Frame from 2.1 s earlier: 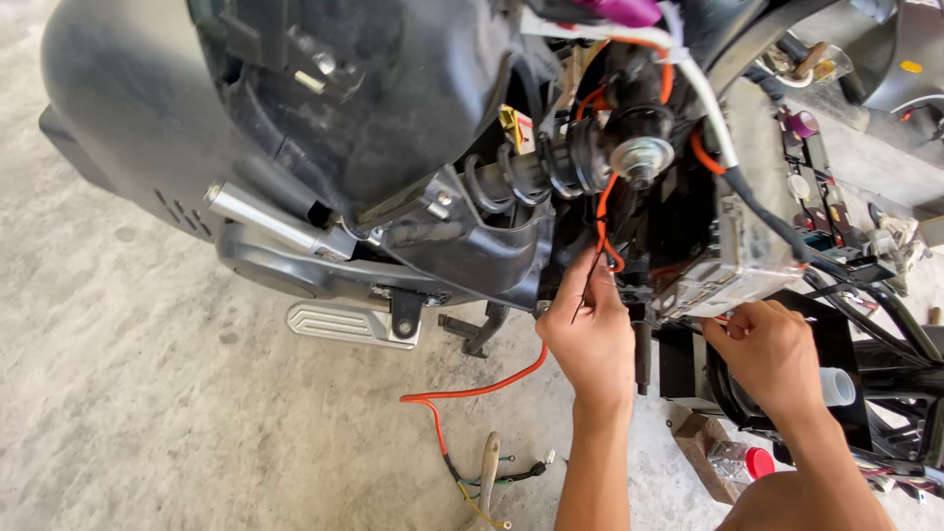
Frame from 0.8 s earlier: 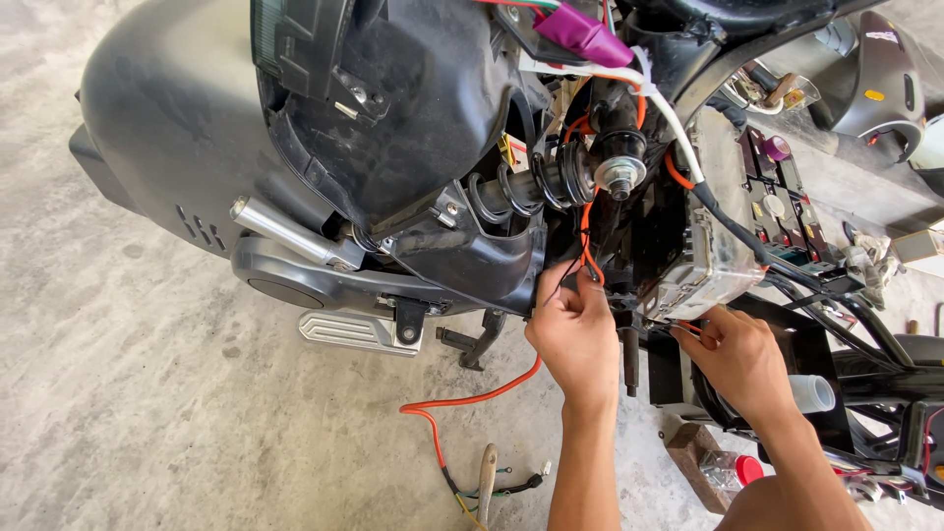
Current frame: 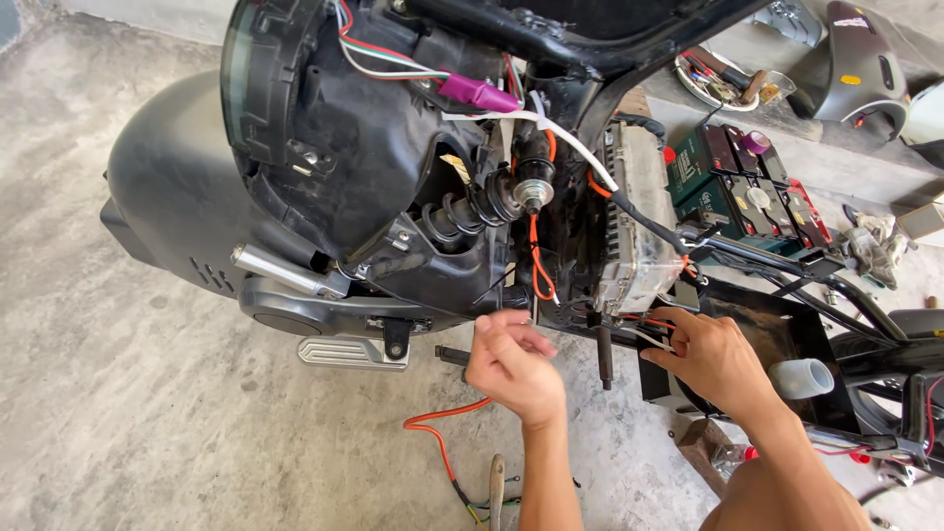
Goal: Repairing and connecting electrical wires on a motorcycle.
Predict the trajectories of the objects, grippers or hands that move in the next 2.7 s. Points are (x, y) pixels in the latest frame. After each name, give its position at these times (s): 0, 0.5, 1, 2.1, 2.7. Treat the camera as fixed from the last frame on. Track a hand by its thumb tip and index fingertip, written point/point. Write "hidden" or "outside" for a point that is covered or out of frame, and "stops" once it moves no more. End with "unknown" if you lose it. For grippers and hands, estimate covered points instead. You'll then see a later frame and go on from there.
looped orange wire: (538, 265) (532, 255) (532, 245) (532, 248) (542, 258)
left hand: (485, 321)/(524, 316) (548, 283)/(538, 273) (551, 270)/(538, 264) (533, 281)/(539, 273) (533, 316)/(527, 320)
right hand: (645, 354)/(651, 318) (655, 346)/(660, 322) (656, 342)/(659, 328) (668, 342)/(675, 321) (684, 333)/(693, 327)

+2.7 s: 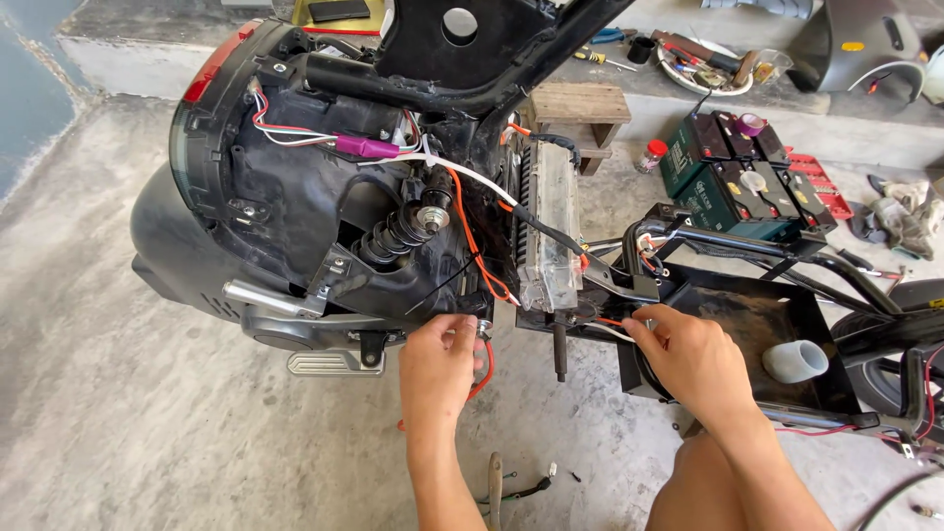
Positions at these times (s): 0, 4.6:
right hand: (628, 325)/(641, 319) (671, 268)/(680, 272)

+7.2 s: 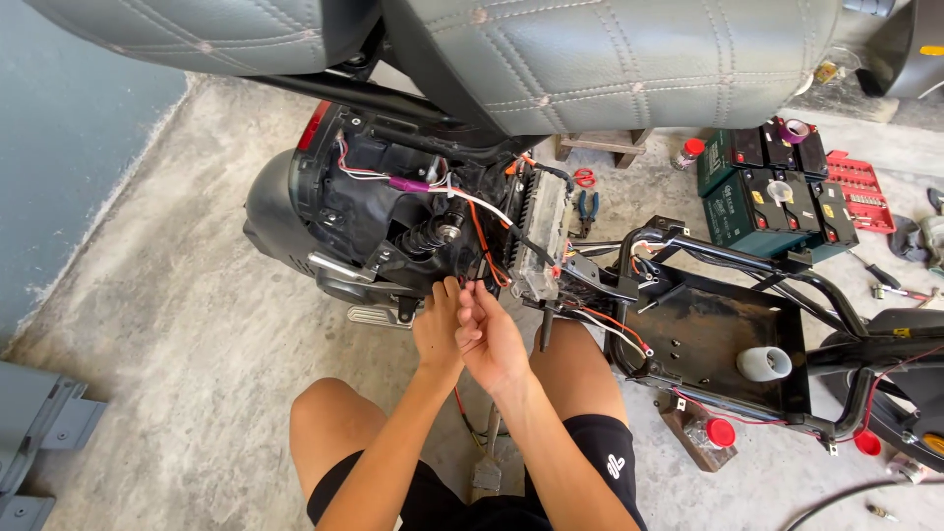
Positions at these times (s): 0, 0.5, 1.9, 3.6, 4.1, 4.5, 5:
red-handled cutting pliers: (445, 310) (488, 290) (487, 283) hidden hidden (446, 428) (446, 434)
left hand: (470, 295)/(453, 298) (469, 309)/(469, 293) (451, 317)/(447, 300) unknown

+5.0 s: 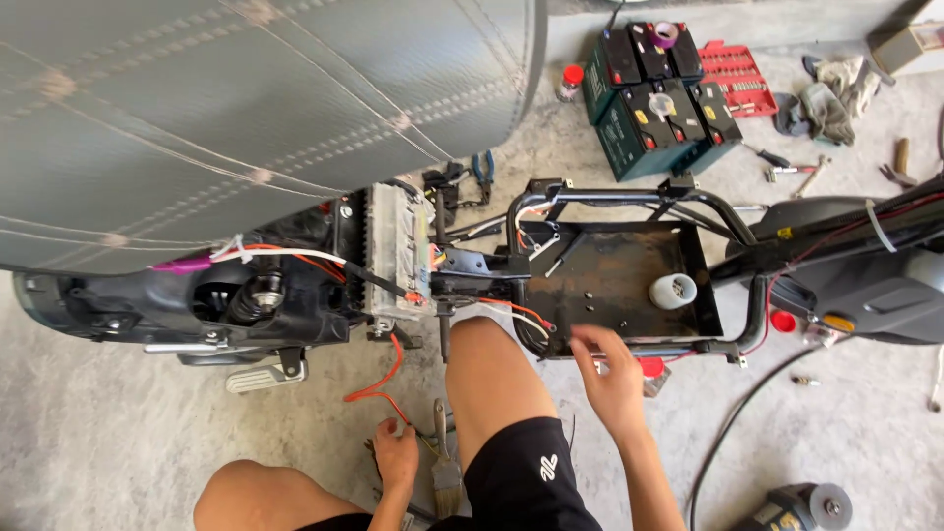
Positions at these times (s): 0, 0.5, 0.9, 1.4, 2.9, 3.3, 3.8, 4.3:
orange and white wire pair with ring terminals: (516, 314) (526, 305) (522, 317) (537, 287) (537, 287) (537, 287) (517, 276) (514, 265)
plastic bag of zip ties: hidden (403, 498) (403, 498) (403, 498) (400, 512) (401, 493) (412, 480) hidden
left hand: (408, 426)/(391, 421) (407, 449)/(405, 453) (340, 439)/(345, 420) (364, 465)/(366, 464) (359, 473)/(353, 474) (281, 476)/(271, 449) (512, 465)/(506, 462) (433, 344)/(440, 336)
right hand: (574, 343)/(578, 329) (548, 324)/(554, 309) (543, 338)/(551, 314) (556, 413)/(560, 446) outside/(403, 503) (462, 514)/(449, 494) (525, 302)/(535, 282) (520, 280)/(522, 269)

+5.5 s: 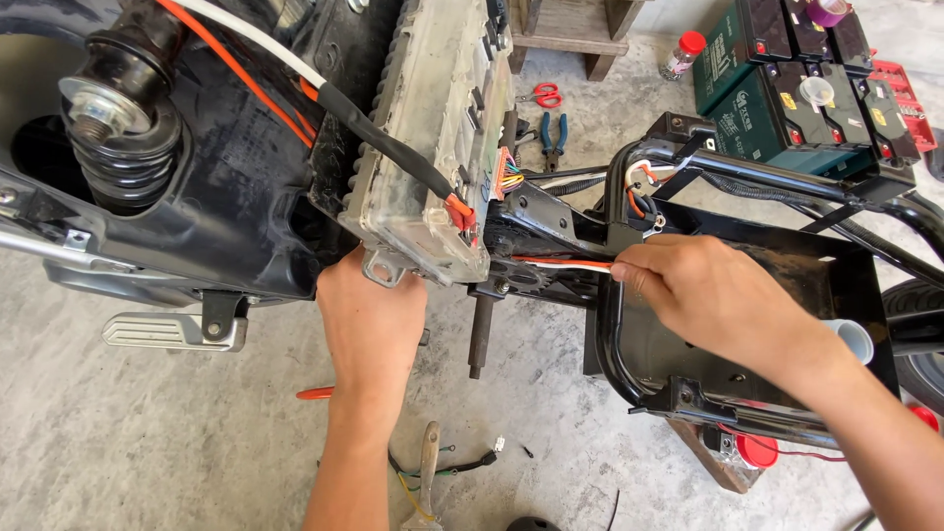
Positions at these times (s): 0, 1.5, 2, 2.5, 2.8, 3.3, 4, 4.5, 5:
orange and white wire pair with ring terminals: (568, 264) (570, 276) (572, 285) (575, 284) (587, 289) stops
left hand: (409, 261)/(402, 252) (743, 359)/(729, 337) (734, 348)/(720, 350) (705, 319)/(702, 321) (708, 320)/(705, 326) (710, 317)/(705, 324) (704, 325)/(707, 331) (698, 324)/(699, 326) (699, 323)/(700, 326)
right hand: (619, 272)/(624, 270) (642, 285)/(662, 301) (647, 305)/(675, 317) (652, 295)/(661, 299) (667, 289)/(633, 265) (661, 282)/(633, 260) (655, 288)/(629, 269) (653, 286)/(628, 275) (649, 294)/(632, 289)

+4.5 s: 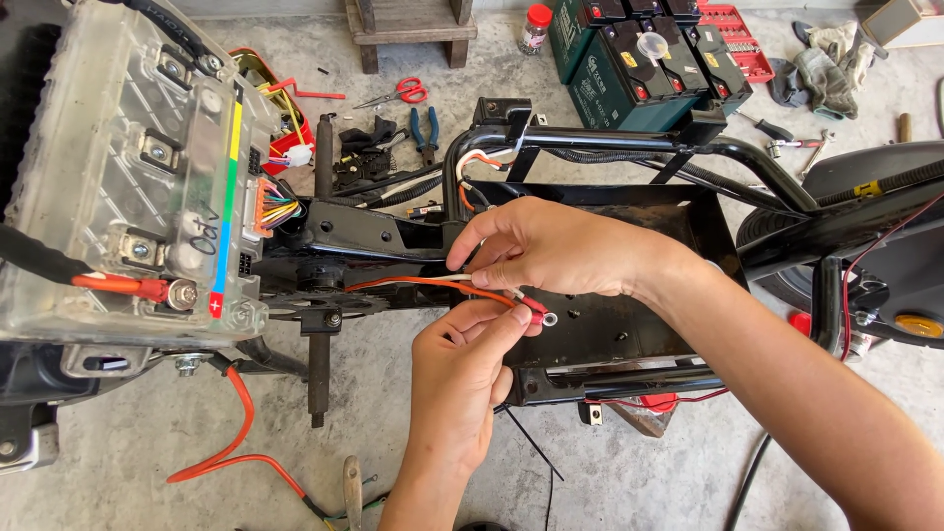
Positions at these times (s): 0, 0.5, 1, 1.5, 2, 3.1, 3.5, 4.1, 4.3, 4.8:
right hand: (469, 284)/(451, 276) (466, 293)/(460, 288) (465, 297)/(460, 286) (491, 274)/(466, 279) (573, 307)/(540, 301) (570, 325)/(544, 312) (569, 324)/(546, 315) stops

